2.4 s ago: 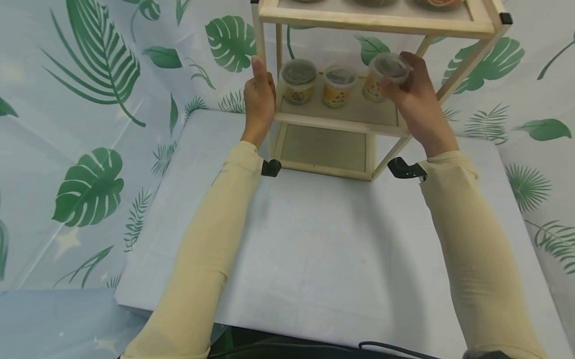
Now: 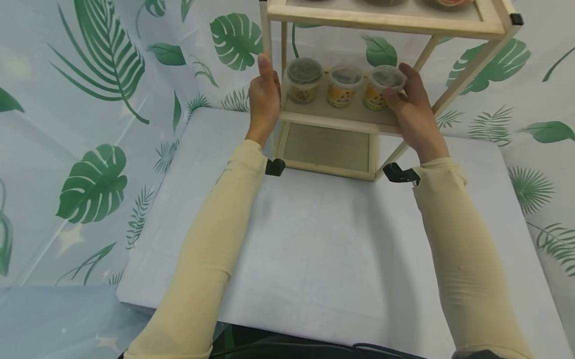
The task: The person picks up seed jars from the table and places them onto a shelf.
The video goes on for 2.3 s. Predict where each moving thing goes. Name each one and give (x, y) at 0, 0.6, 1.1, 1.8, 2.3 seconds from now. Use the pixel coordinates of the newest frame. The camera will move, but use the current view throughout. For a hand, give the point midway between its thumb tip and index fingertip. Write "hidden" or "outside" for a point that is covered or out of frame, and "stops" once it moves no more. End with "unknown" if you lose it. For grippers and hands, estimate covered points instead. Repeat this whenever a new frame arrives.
right hand: (401, 76) (403, 83) (404, 101) (403, 132) (388, 163)

